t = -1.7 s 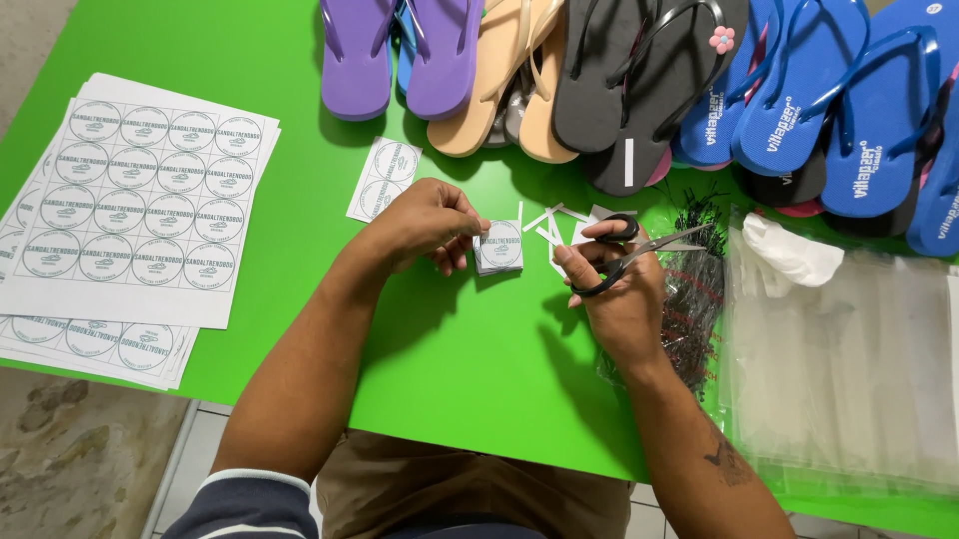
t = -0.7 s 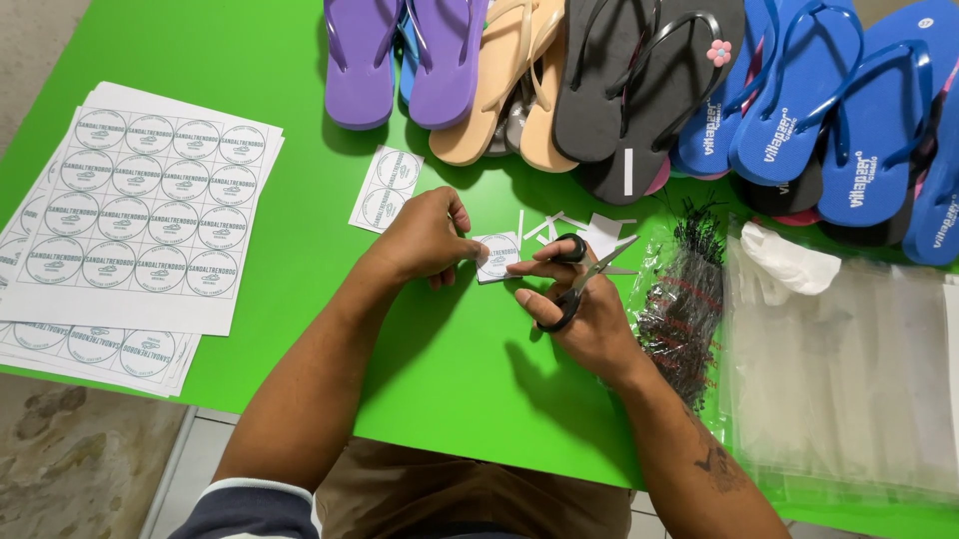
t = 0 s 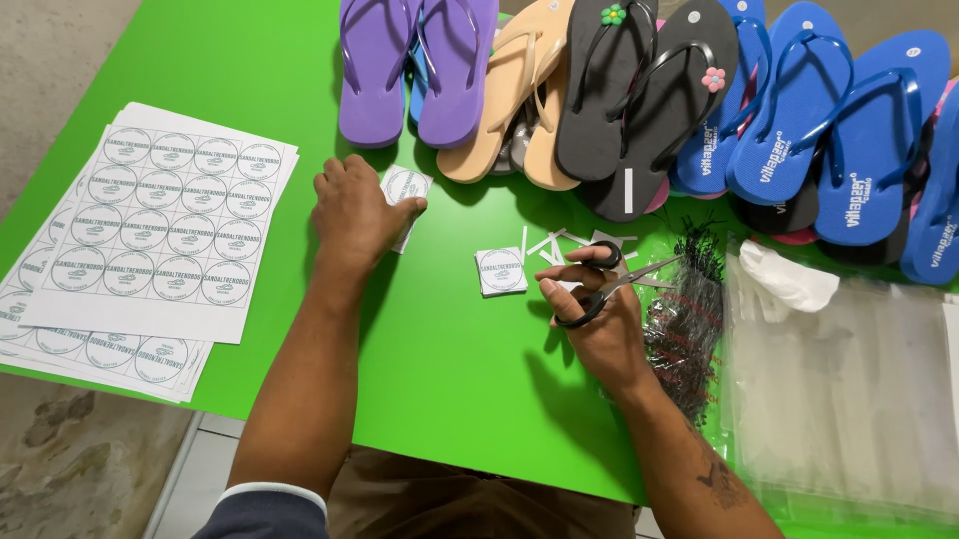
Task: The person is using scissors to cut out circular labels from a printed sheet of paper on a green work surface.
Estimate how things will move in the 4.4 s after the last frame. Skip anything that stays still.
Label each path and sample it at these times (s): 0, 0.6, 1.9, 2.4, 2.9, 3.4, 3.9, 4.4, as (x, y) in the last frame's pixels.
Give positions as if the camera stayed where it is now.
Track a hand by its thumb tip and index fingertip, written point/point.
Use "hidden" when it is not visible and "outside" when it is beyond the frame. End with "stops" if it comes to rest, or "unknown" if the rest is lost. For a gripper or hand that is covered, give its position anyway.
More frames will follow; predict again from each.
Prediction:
printed paper label strip: (403, 195) (414, 206) (437, 228) (431, 237) (437, 233) (425, 246) (426, 248) (515, 221)
left hand: (421, 206)/(370, 184) (423, 224)/(391, 195) (450, 238)/(417, 188) (447, 250)/(422, 199) (451, 232)/(436, 195) (439, 233)/(425, 191) (434, 226)/(420, 208) (488, 177)/(478, 175)

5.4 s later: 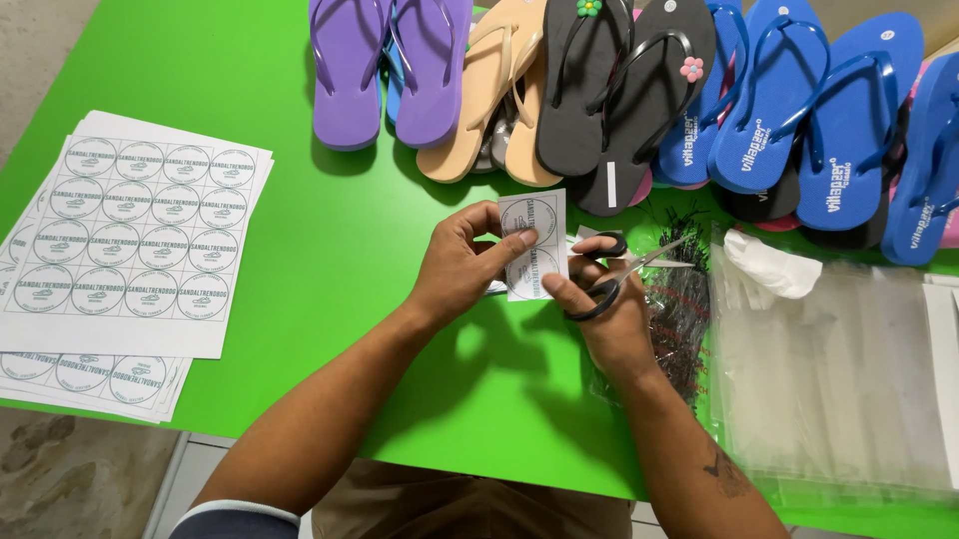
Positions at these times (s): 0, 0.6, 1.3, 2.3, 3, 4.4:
black-handled scissors: (620, 273) (668, 269) (541, 298) stops
printed paper label strip: (533, 244) (553, 251) (508, 198) (530, 225) stops
left hand: (533, 236)/(526, 233) (543, 250)/(536, 246) (500, 192)/(495, 195) (525, 215)/(517, 218) stops
right hand: (546, 279)/(577, 252) (588, 248)/(627, 238) (535, 303)/(519, 341) (522, 303)/(524, 347) stops

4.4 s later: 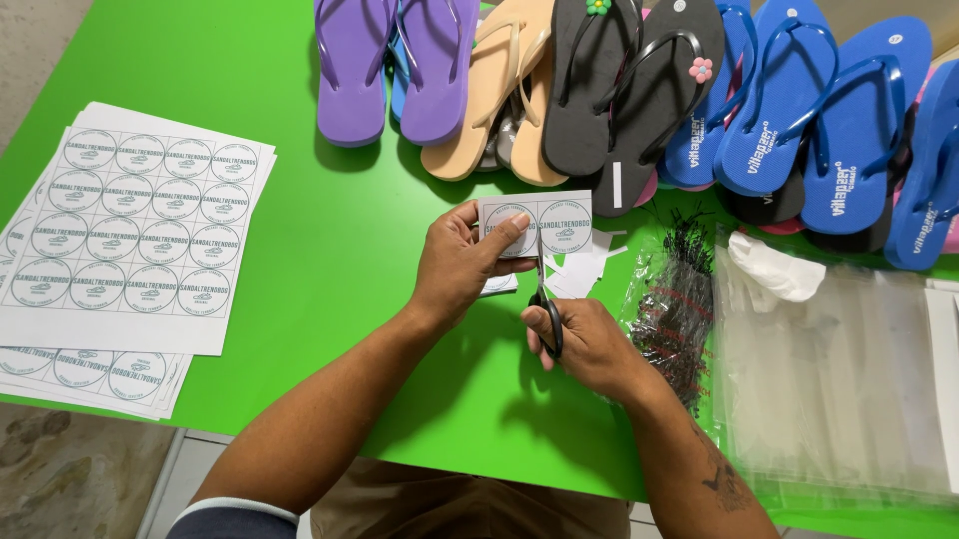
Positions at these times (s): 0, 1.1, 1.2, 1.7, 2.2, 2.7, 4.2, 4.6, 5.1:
printed paper label strip: (535, 225) (530, 223) (531, 223) (538, 229) (536, 228) (534, 229) (542, 236) (539, 237) (545, 243)
left hand: (531, 214)/(523, 216) (529, 210)/(522, 213) (527, 211)/(520, 214) (532, 215)/(522, 224) (532, 215)/(522, 224) (530, 213)/(520, 222) (535, 219)/(522, 229) (532, 217)/(521, 227) (535, 227)/(522, 237)

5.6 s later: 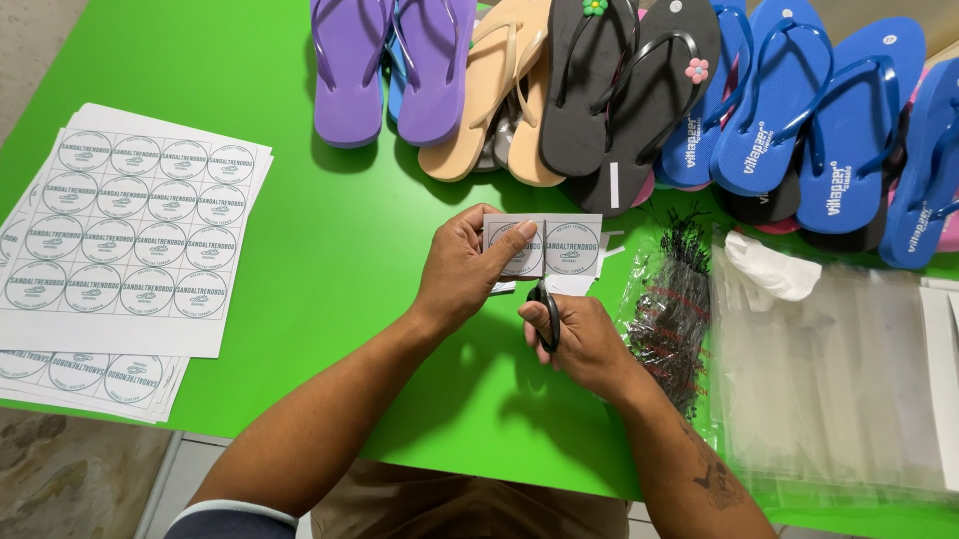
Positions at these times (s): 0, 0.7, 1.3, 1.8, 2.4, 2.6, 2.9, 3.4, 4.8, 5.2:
black-handled scissors: (544, 293) (547, 294) (546, 293) (547, 291) (545, 292) (545, 291) (545, 291) (542, 294) (662, 272) (659, 272)
printed paper label strip: (542, 244) (545, 251) (546, 250) (546, 250) (545, 250) (543, 249) (543, 249) (545, 252) (570, 245) (574, 244)
left hand: (533, 227)/(520, 236) (534, 231)/(525, 238) (535, 232)/(526, 240) (534, 231)/(525, 240) (536, 230)/(524, 232) (543, 238)/(523, 226) (547, 243)/(524, 230) (548, 244)/(526, 235) (442, 201)/(425, 200) (438, 212)/(417, 170)
right hand: (521, 300)/(529, 345) (524, 297)/(531, 344) (525, 296)/(531, 343) (524, 297)/(532, 344) (523, 296)/(533, 343) (522, 296)/(532, 343) (522, 294)/(532, 343) (519, 297)/(535, 347) (583, 254)/(612, 238) (583, 258)/(609, 239)

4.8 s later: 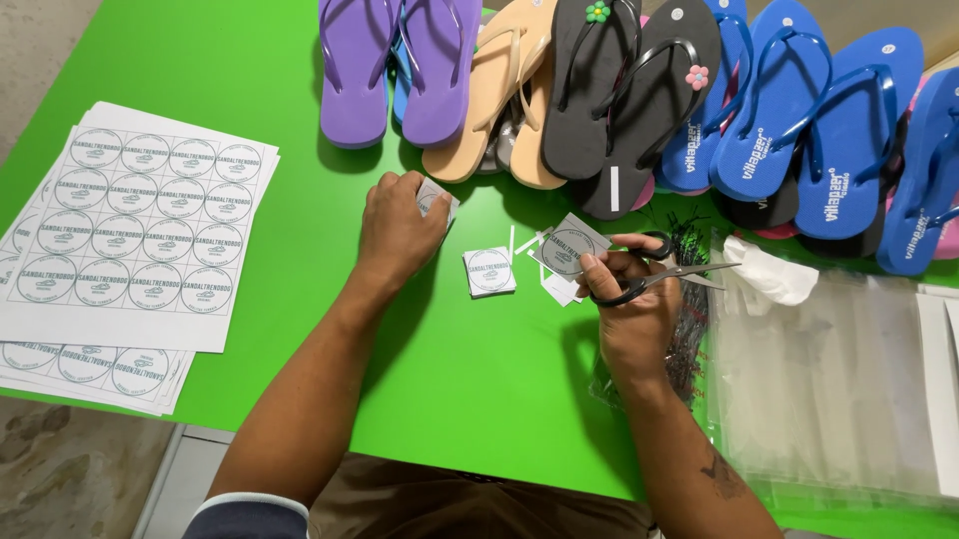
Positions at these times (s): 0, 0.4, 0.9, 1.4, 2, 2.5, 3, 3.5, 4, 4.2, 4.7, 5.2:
black-handled scissors: (659, 274) (656, 274) (646, 277) (652, 276) (645, 274) (639, 275) (638, 274) (642, 274) (568, 281) (548, 297) stops
printed paper label strip: (569, 247) (573, 246) (564, 251) (560, 242) (549, 250) (545, 251) (545, 249) (546, 249) (517, 210) (518, 212) (527, 223) (527, 224)
square paper label: (437, 202) (437, 217) (423, 223) stops
left hand: (444, 202)/(427, 201) (439, 213)/(419, 172) (549, 270)/(539, 265) (540, 250)/(532, 246) (546, 258)/(535, 261) (558, 260)/(544, 265) (557, 256)/(542, 261) (557, 259)/(542, 262) (531, 217)/(522, 227) (533, 218)/(523, 227) (540, 228)/(530, 237) (537, 230)/(527, 240)
right hand: (582, 256)/(610, 240) (582, 259)/(608, 241) (572, 263)/(599, 244) (576, 259)/(605, 240) (575, 260)/(603, 241) (570, 261)/(597, 242) (572, 259)/(599, 241) (575, 259)/(603, 241) (561, 276)/(532, 310) (535, 296)/(527, 341) (534, 298)/(530, 345) (533, 297)/(531, 348)

